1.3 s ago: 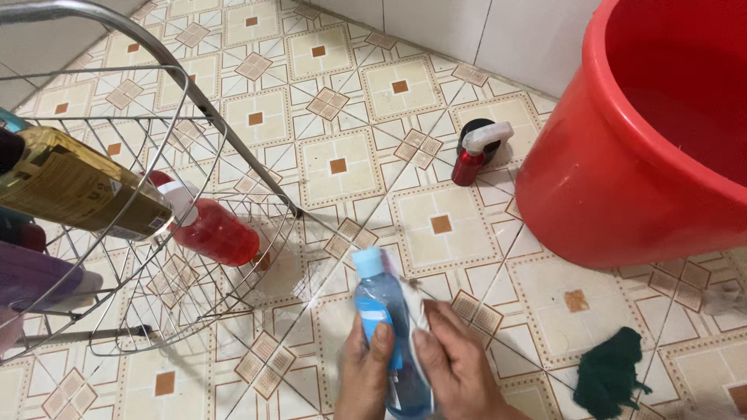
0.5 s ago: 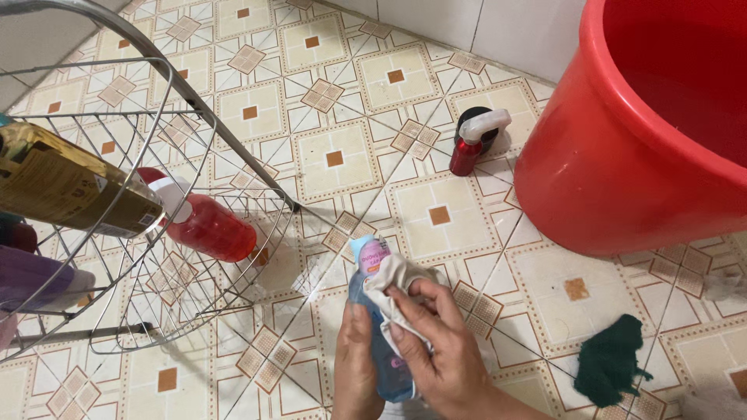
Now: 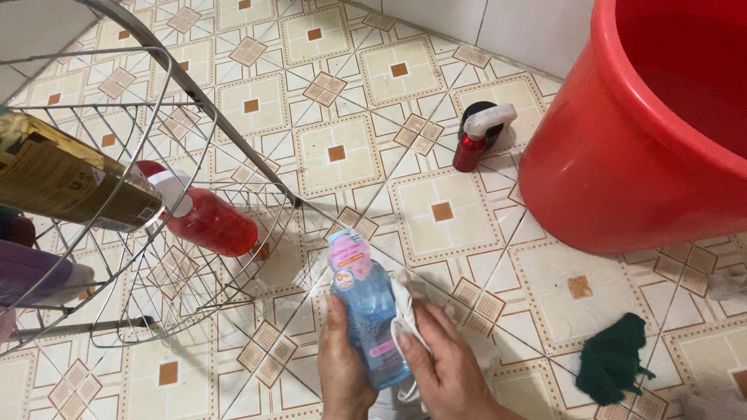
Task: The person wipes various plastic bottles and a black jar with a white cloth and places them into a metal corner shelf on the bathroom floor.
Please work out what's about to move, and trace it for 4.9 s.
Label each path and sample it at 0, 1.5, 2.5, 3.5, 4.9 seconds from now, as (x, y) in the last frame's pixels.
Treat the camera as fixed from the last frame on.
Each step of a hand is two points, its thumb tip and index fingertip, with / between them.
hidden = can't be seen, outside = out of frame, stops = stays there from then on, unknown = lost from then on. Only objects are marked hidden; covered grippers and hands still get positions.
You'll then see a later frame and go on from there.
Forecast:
blue cleansing water bottle: (369, 310) (386, 304) (414, 336) (432, 331) (359, 311)
white cloth: (404, 317) (410, 321) (450, 343) (473, 352) (409, 314)
left hand: (326, 300)/(359, 281) (417, 330)/(386, 281) (426, 367)/(410, 307) (451, 372)/(422, 305) (346, 304)/(361, 287)
right hand: (406, 336)/(404, 302) (407, 332)/(399, 300) (453, 307)/(427, 290) (478, 280)/(455, 264) (405, 362)/(400, 328)

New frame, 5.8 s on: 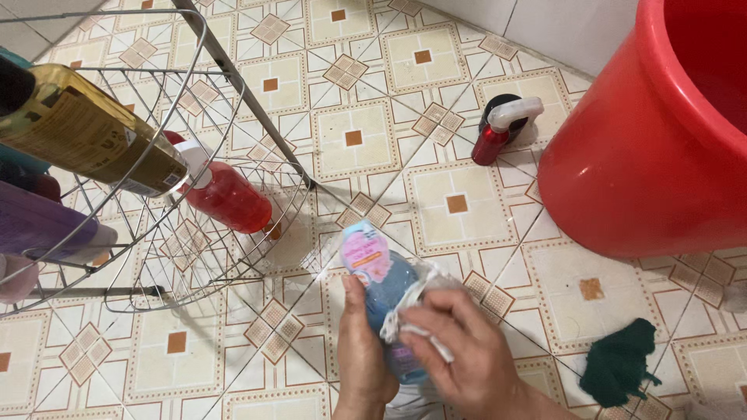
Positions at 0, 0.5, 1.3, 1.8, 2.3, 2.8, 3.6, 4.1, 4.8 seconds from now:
blue cleansing water bottle: (383, 297) (385, 300) (395, 301) (411, 307) (379, 286) (401, 324) (412, 320) (394, 301) (355, 295)
white cloth: (418, 306) (421, 293) (417, 296) (418, 269) (427, 305) (430, 282) (447, 289) (394, 304) (430, 311)
left hand: (343, 282)/(391, 271) (336, 282)/(393, 268) (346, 283)/(403, 272) (360, 284)/(409, 281) (341, 282)/(390, 260) (383, 301)/(406, 281) (353, 294)/(405, 276) (346, 293)/(397, 278) (302, 297)/(358, 265)
right hand: (407, 338)/(408, 314) (417, 331)/(419, 311) (415, 321)/(422, 301) (412, 285)/(421, 268) (394, 366)/(399, 350) (427, 308)/(433, 295) (434, 294)/(440, 278) (395, 330)/(398, 310) (396, 383)/(404, 363)

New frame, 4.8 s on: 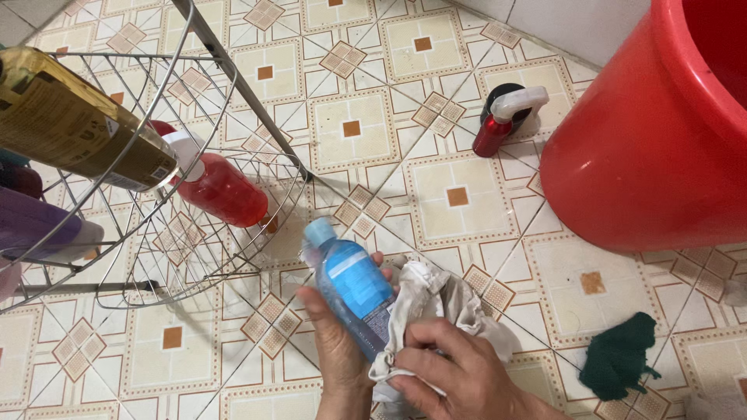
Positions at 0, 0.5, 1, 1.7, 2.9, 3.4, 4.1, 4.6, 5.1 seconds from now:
blue cleansing water bottle: (354, 292) (335, 312) (346, 283) (442, 318) (418, 303) (410, 301) (410, 303) (434, 255) outside
white cloth: (432, 309) (419, 340) (451, 323) (464, 336) (443, 274) (434, 279) (449, 271) hidden hidden
left hand: (299, 294)/(357, 260) (345, 303)/(288, 268) (387, 295)/(300, 253) (454, 358)/(426, 285) (392, 281)/(412, 272) (354, 291)/(395, 261) (407, 293)/(394, 263) (408, 235)/(355, 208) (360, 213)/(169, 144)
right hand: (396, 382)/(404, 362) (431, 303)/(416, 300) (482, 264)/(466, 260) (455, 281)/(452, 270) (437, 298)/(441, 285) (415, 298)/(428, 282) (429, 282)/(437, 273) (410, 213)/(414, 179) (179, 19)/outside

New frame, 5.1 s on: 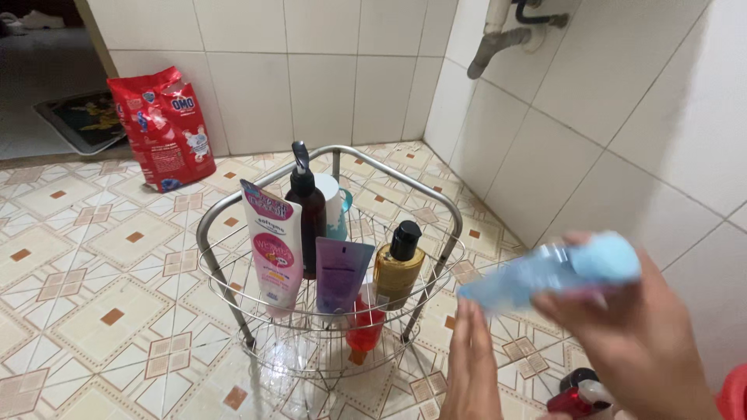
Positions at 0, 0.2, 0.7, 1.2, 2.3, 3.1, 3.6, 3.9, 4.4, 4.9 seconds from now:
blue cleansing water bottle: (551, 273) (489, 222) (451, 243) stops
small metallic red spray bottle: (572, 400) (572, 400) (572, 400) (572, 400) (572, 400) (593, 411) (593, 410) (593, 414) outside outside
left hand: (556, 412)/(468, 312) (553, 374)/(469, 282) (528, 354)/(454, 277) (524, 335)/(452, 269) (541, 376)/(482, 298) outside/(562, 398) outside/(558, 390) outside/(571, 396) outside/(539, 381) outside
right hand: (547, 302)/(567, 252) (484, 238)/(494, 195) (449, 254)/(444, 220) (443, 249)/(447, 224) (516, 300)/(541, 259) (601, 405)/(629, 388) (605, 411)/(638, 392) (607, 414)/(634, 399) outside/(587, 405) outside

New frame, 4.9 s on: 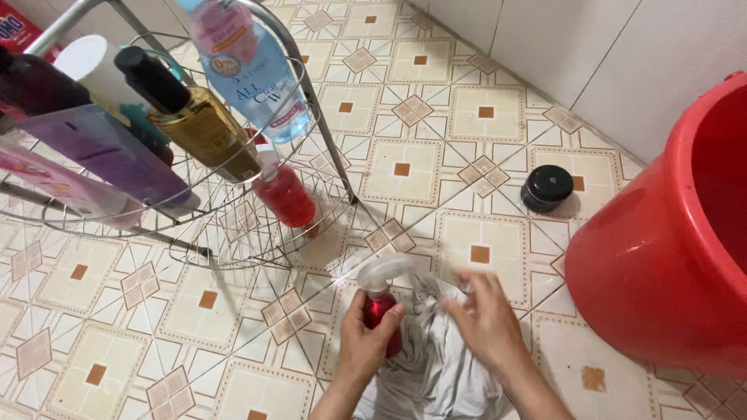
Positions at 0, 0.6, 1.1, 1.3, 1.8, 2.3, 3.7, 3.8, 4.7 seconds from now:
white cloth: (432, 362) (411, 312) (430, 347) (397, 346) (387, 348) (387, 346) (403, 348) (403, 349) (395, 372)
small metallic red spray bottle: (381, 313) (396, 345) (379, 331) (364, 317) (355, 318) (359, 322) (364, 317) (368, 316) (357, 328)
left hand: (401, 307)/(390, 295) (405, 351)/(399, 333) (402, 327)/(399, 316) (351, 309)/(369, 304) (342, 311)/(366, 313) (350, 313)/(369, 317) (359, 324)/(369, 312) (364, 324)/(374, 312) (343, 311)/(367, 310)
right hand: (437, 309)/(450, 271) (402, 326)/(405, 310) (444, 319)/(442, 310) (402, 348)/(414, 316) (381, 353)/(387, 319) (379, 350)/(384, 316) (385, 350)/(395, 328) (386, 347)/(398, 328) (384, 356)/(379, 337)

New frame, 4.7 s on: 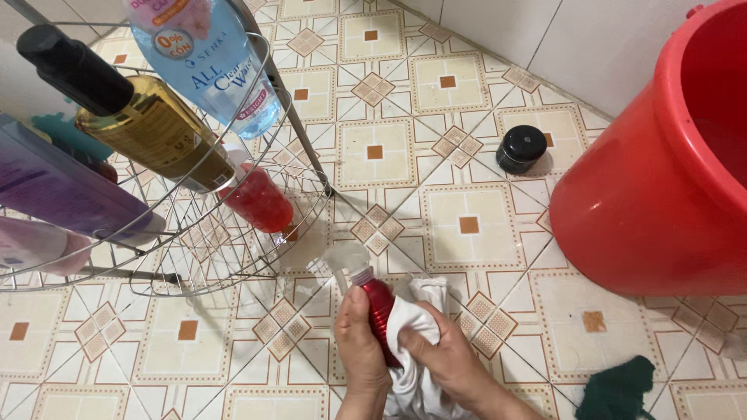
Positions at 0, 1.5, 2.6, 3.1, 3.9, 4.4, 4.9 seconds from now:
white cloth: (416, 344) (419, 331) (431, 362) (420, 363) (421, 331) (434, 308) (434, 298)
small metallic red spray bottle: (377, 306) (387, 302) (393, 315) (358, 311) (359, 316) (414, 358) (413, 356)
left hand: (355, 291)/(378, 287) (372, 287)/(387, 284) (370, 292)/(377, 275) (320, 292)/(336, 287) (325, 285)/(340, 279) (387, 298)/(412, 299) (387, 295)/(406, 299)
right hand: (406, 330)/(394, 312) (404, 347)/(407, 312) (423, 316)/(414, 305) (415, 324)/(415, 314) (407, 362)/(406, 345) (421, 321)/(418, 304) (428, 310)/(427, 293)

